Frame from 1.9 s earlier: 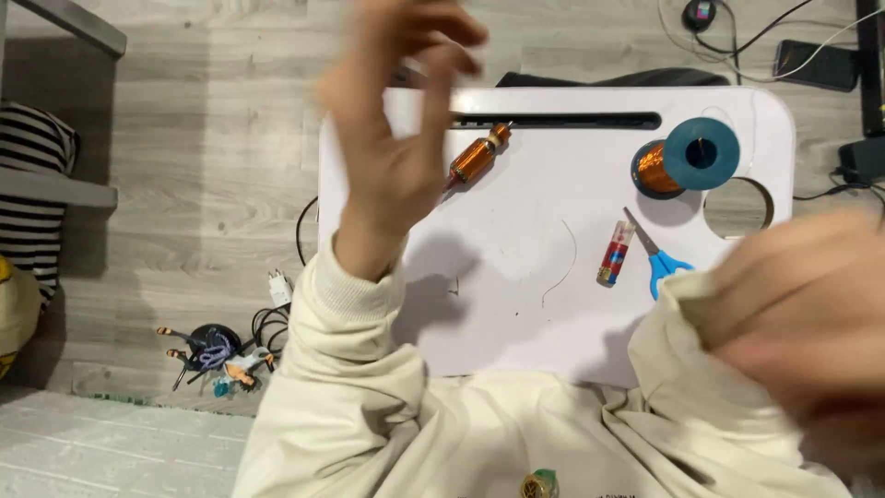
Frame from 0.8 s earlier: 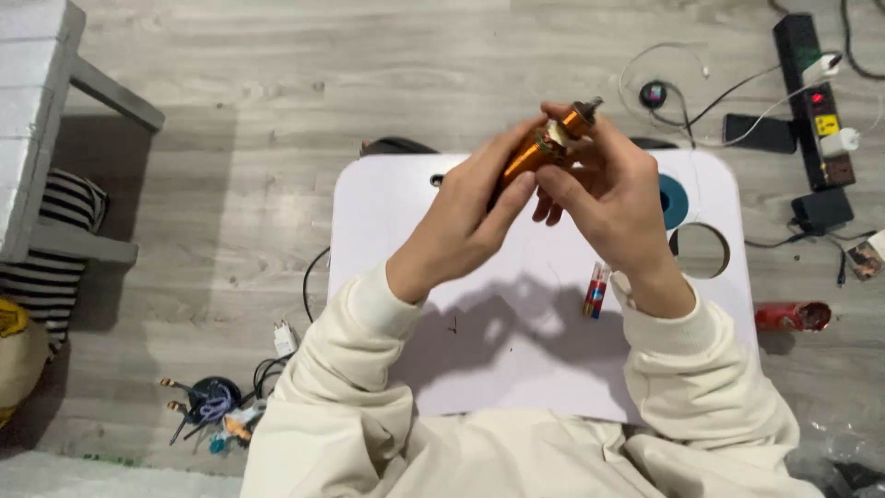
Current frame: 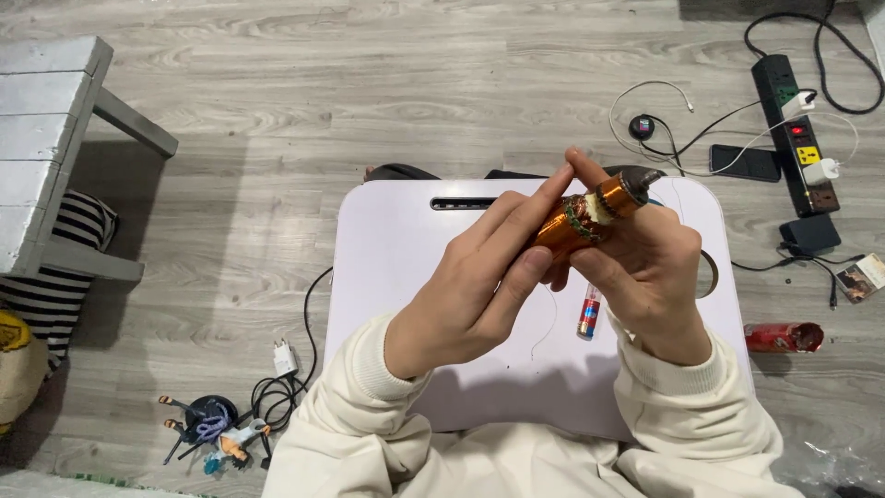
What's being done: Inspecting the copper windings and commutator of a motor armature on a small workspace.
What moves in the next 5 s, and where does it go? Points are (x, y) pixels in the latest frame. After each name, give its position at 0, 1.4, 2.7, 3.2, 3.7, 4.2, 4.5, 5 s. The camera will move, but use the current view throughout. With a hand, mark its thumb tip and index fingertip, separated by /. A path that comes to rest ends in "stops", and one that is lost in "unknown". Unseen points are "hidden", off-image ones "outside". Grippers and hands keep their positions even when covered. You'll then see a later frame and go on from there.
copper-wound motor armature: (573, 224) (572, 223) (576, 237) (575, 238) (580, 204) (576, 199) (568, 206) (558, 211)
left hand: (539, 251)/(564, 173) (556, 244)/(565, 187) (557, 251)/(543, 247) (555, 254)/(545, 242) (545, 250)/(557, 238) (555, 257)/(551, 243) (554, 257)/(540, 251) (543, 251)/(524, 252)
right hand: (577, 255)/(581, 159) (638, 243)/(623, 133) (608, 252)/(612, 206) (591, 268)/(617, 215) (568, 247)/(631, 234) (563, 244)/(614, 252) (564, 246)/(602, 260) (557, 260)/(602, 243)

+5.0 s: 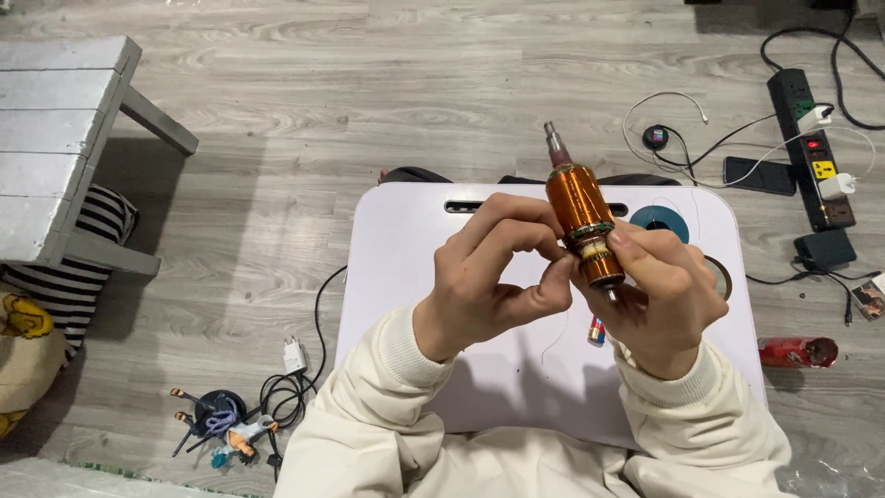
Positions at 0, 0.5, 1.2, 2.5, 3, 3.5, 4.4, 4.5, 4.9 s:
copper-wound motor armature: (581, 210) (575, 209) (553, 217) (539, 214) (538, 234) (534, 236) (571, 246) (571, 249) (577, 251)
left hand: (566, 247)/(548, 247) (571, 230)/(552, 211) (545, 231)/(555, 197) (562, 237)/(543, 192) (563, 264)/(545, 251) (535, 235)/(559, 265) (581, 247)/(557, 282) stops
right hand: (577, 259)/(622, 243) (563, 228)/(600, 213) (561, 245)/(595, 215) (585, 232)/(591, 228) (644, 239)/(638, 239) (619, 239)/(613, 223) (636, 266)/(627, 261) (641, 264)/(632, 261) (665, 257)/(657, 254)

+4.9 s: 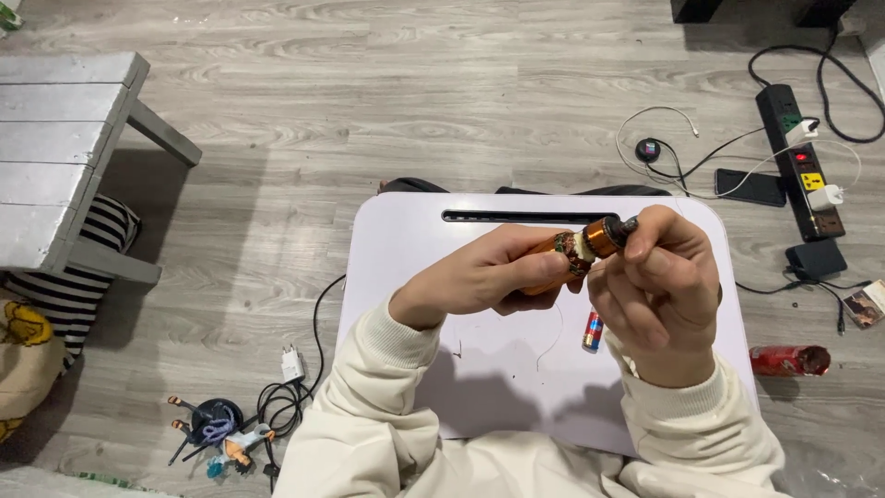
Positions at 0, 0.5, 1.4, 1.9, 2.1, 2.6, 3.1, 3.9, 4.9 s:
copper-wound motor armature: (564, 257) (544, 260) (563, 243) (564, 240) (561, 238) (560, 236) (518, 209) (525, 211) (529, 209)
left hand: (571, 254)/(546, 290) (547, 247)/(566, 291) (556, 223)/(584, 243) (557, 221)/(578, 247) (553, 218)/(590, 234) (551, 208)/(581, 234) (495, 196)/(542, 186) (504, 196)/(547, 195) (532, 207)/(552, 209)
right hand: (647, 264)/(640, 260) (646, 250)/(639, 240) (597, 234)/(604, 236) (599, 230)/(604, 231) (597, 232)/(602, 228) (592, 220)/(599, 219) (536, 249)/(548, 250) (520, 248)/(540, 253) (542, 238)/(544, 253)

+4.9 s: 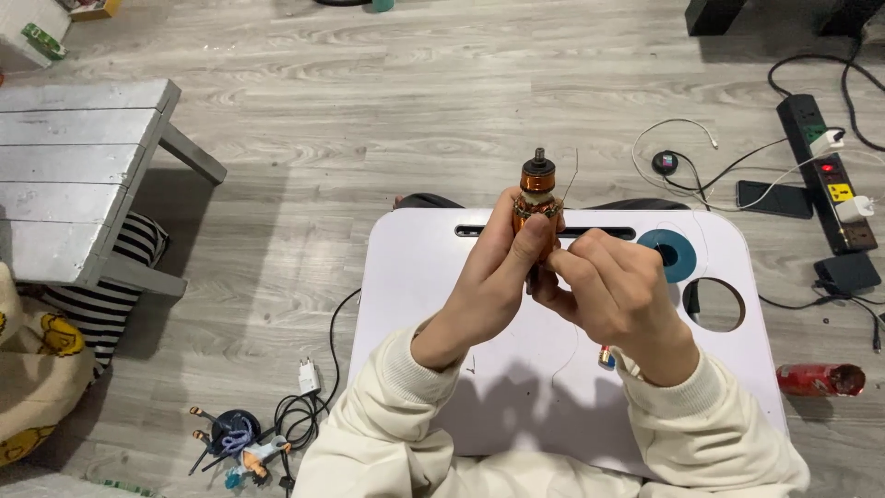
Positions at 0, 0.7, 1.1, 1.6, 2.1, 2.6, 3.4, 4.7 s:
copper-wound motor armature: (536, 219) (513, 222) (525, 248) (540, 281) (511, 250) (522, 249) (514, 312) (516, 312)
left hand: (539, 216)/(560, 218) (507, 240)/(539, 205) (522, 275)/(540, 219) (561, 319)/(552, 253) (496, 288)/(523, 231) (503, 269)/(495, 209) (497, 319)/(494, 315) (495, 313)/(493, 314)
right hand: (550, 247)/(552, 262) (563, 257)/(566, 253) (554, 270)/(555, 262) (563, 269)/(563, 275) (561, 258)/(557, 250) (565, 256)/(542, 231) (546, 315)/(538, 298) (546, 309)/(538, 305)

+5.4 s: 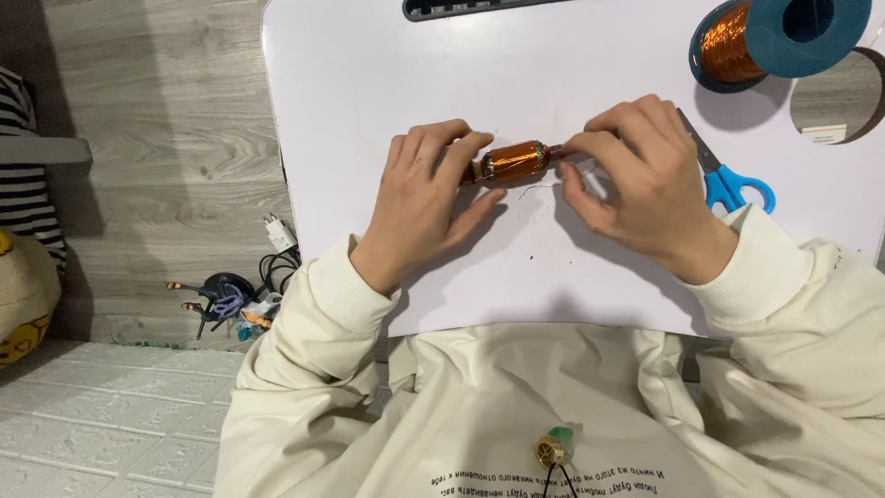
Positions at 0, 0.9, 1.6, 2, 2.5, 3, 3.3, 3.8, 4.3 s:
left hand: (500, 188)/(486, 142) (515, 184)/(506, 142) (516, 193)/(507, 151) stops
right hand: (562, 159)/(569, 146) (558, 162)/(566, 164) (562, 171)/(564, 172) (556, 168)/(558, 167) (560, 168)/(563, 168) (569, 172)/(574, 174) (556, 172)/(561, 167) (565, 168)/(567, 170) (562, 166)/(571, 158)

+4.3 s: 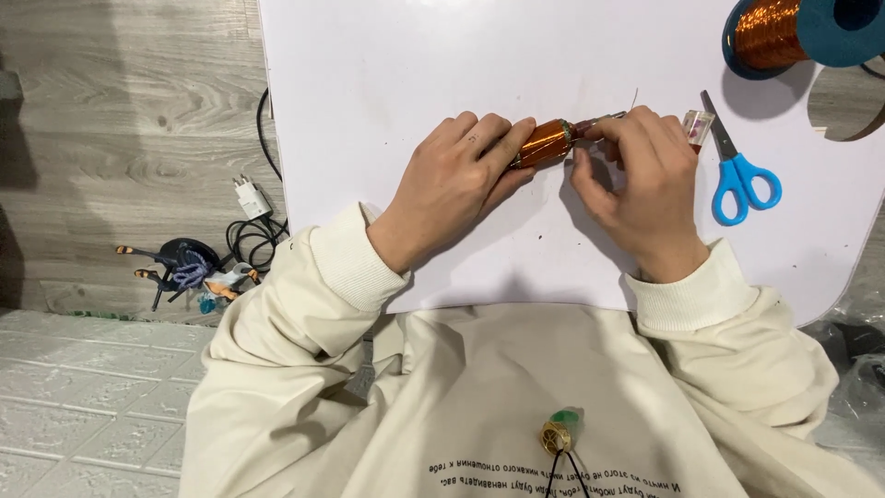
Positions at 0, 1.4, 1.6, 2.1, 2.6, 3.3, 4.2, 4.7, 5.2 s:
copper-wound motor armature: (543, 144) (524, 138) (523, 134) stops
white lap table: (581, 120) (581, 120) (581, 120) (581, 120) (571, 125) (572, 7) outside outside outside
left hand: (535, 171)/(529, 122) (512, 166)/(515, 107) (509, 160)/(511, 107) (463, 123)/(453, 67) (314, 154)/(300, 130) (324, 1)/(301, 51) unknown
right hand: (582, 143)/(592, 135) (596, 288)/(600, 254) (595, 278)/(597, 281) (640, 201)/(644, 195) (855, 201)/outside outside unknown

